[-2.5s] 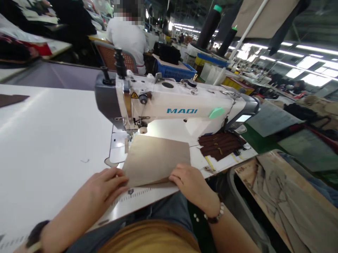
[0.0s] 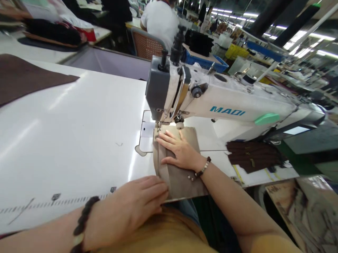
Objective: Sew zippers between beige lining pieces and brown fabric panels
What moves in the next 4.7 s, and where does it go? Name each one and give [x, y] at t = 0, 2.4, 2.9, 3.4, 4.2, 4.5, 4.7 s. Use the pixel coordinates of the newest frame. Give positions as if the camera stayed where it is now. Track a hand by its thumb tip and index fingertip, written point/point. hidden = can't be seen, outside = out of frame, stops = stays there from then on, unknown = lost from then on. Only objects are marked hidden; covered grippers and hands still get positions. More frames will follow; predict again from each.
beige lining piece: [178, 164] hidden [180, 162] [177, 163] [182, 179] stops
brown zipper with brass slider: hidden [181, 145] [159, 156] [161, 156] [165, 180] stops

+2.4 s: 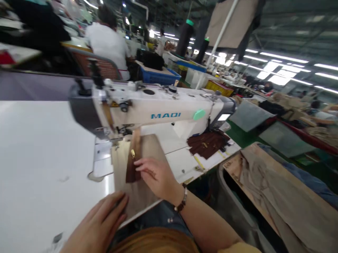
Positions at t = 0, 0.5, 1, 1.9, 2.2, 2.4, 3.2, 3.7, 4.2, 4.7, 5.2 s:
beige lining piece: hidden [140, 175] [138, 177] [144, 190] [141, 191] [143, 191] [142, 185] [144, 185] [145, 185] [144, 180] [144, 178]
brown zipper with brass slider: [133, 158] [116, 177] [119, 176] [126, 201] [123, 203] [124, 203] [126, 198] [127, 198] [128, 197] [127, 189] [127, 184]
right hand: [145, 169]/[139, 171] [124, 185]/[114, 185] [124, 168]/[122, 171] [126, 183]/[117, 172] [126, 185]/[116, 176] [125, 186]/[119, 179] [127, 184]/[115, 178] [127, 182]/[116, 172] [126, 183]/[117, 170] [126, 172]/[117, 160] [125, 170]/[118, 158]

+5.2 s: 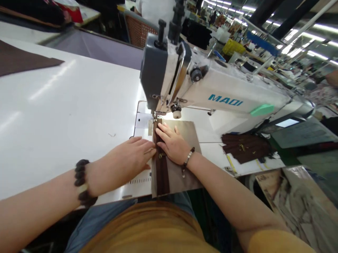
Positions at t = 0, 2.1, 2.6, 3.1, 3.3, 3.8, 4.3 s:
beige lining piece: [177, 158] [180, 148] [178, 150] [176, 152] [176, 153] [178, 162] hidden
brown fabric panel with slit: [16, 58] [16, 58] hidden hidden outside [74, 147] [78, 144]

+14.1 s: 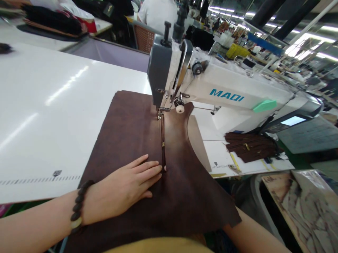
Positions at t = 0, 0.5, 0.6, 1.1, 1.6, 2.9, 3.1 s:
beige lining piece: hidden hidden hidden [196, 143] [196, 141] [193, 129] [192, 126]
brown zipper with brass slider: [163, 144] [163, 144] [163, 144] [163, 144] [163, 143] [163, 139] [162, 135]
brown fabric panel with slit: [151, 165] [151, 165] [151, 164] [149, 162] [150, 160] [150, 152] [150, 149]
left hand: [155, 191]/[164, 177] [159, 201]/[167, 176] [160, 200]/[166, 177] [160, 196]/[165, 177] [162, 201]/[166, 177] [161, 183]/[165, 167] [160, 176]/[165, 161]

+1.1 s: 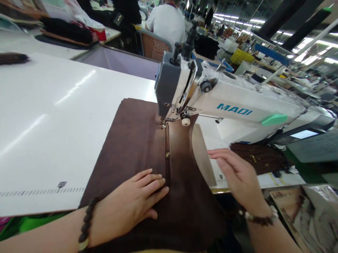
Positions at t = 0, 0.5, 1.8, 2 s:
beige lining piece: [201, 155] [201, 153] [198, 140] [197, 137]
brown zipper with brass slider: [167, 155] [168, 154] [167, 149] [167, 145]
brown fabric panel with slit: [153, 174] [154, 172] [154, 163] [154, 160]
left hand: [164, 213]/[169, 190] [166, 218]/[170, 191] [165, 198]/[169, 180] [164, 190]/[169, 173]
right hand: [215, 160]/[206, 159] [174, 165]/[168, 153] [170, 138]/[168, 128] [170, 134]/[167, 125]

